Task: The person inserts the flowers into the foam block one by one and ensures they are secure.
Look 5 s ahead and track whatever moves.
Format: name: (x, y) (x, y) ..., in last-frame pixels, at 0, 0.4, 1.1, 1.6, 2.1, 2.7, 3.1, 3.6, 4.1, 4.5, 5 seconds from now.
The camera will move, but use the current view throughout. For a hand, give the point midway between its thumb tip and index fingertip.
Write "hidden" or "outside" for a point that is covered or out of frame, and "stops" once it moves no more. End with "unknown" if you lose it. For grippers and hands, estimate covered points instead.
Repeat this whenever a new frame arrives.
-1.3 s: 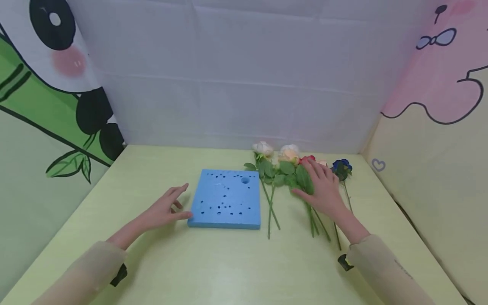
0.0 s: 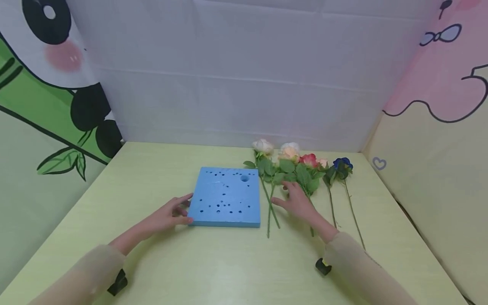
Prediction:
cream yellow rose: (274, 181) (274, 181) (272, 181) (275, 180) (277, 173) (282, 159) (284, 144) (280, 127) (271, 117) (259, 111) (236, 107)
right hand: (270, 190) (266, 192) (264, 192) (269, 188) (272, 184) (275, 170) (274, 159) (270, 142) (261, 134) (248, 130) (228, 126)

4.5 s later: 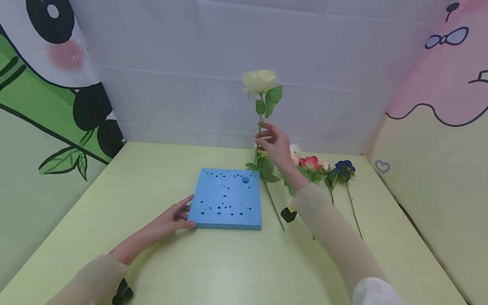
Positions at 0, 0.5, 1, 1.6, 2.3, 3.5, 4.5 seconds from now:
cream yellow rose: (262, 113) (238, 108) (222, 106) (212, 110) (208, 120) (207, 123) (206, 127)
right hand: (250, 131) (230, 127) (216, 126) (207, 130) (203, 137) (201, 142) (201, 146)

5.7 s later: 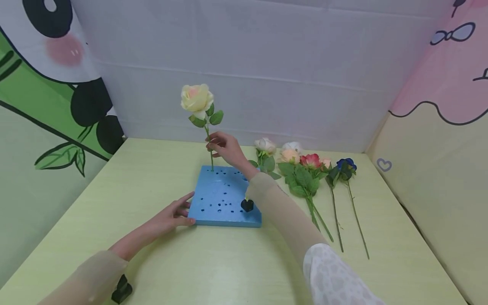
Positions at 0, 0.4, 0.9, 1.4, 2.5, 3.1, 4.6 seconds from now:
right hand: (201, 143) (202, 143) (204, 140) (209, 140) (240, 145) (250, 160) (262, 194)

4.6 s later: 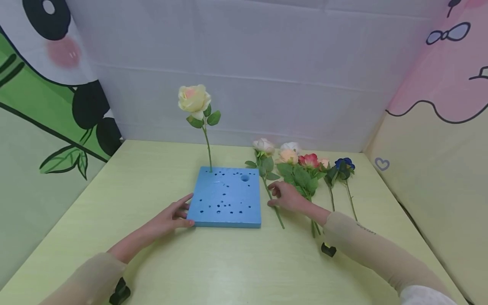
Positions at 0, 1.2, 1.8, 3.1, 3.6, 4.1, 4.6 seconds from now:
pale pink rose: (264, 175) (264, 176) (264, 172) (255, 147) (243, 131) (234, 115) (230, 112)
right hand: (261, 194) (263, 193) (264, 187) (251, 169) (238, 159) (228, 150) (221, 146)

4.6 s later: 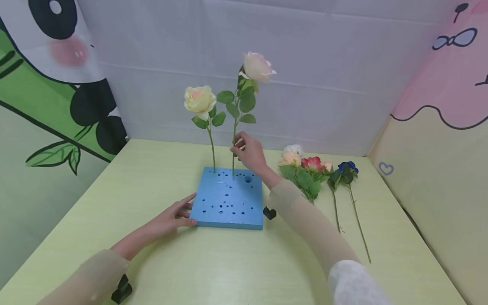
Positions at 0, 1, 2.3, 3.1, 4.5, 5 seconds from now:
pale pink rose: (236, 112) (234, 114) (228, 118) stops
right hand: (225, 146) (219, 144) (216, 151) (216, 155) stops

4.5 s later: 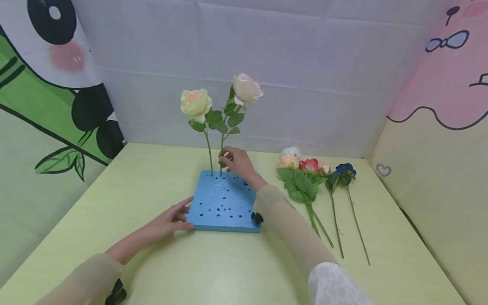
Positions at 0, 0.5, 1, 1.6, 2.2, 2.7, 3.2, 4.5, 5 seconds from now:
peach rose: (301, 186) (301, 186) (301, 186) (301, 186) (301, 186) (301, 186) (301, 186) (299, 182) (300, 170)
right hand: (213, 159) (214, 158) (215, 158) (242, 155) (283, 176) (299, 187) (301, 199) (303, 199) (301, 187)

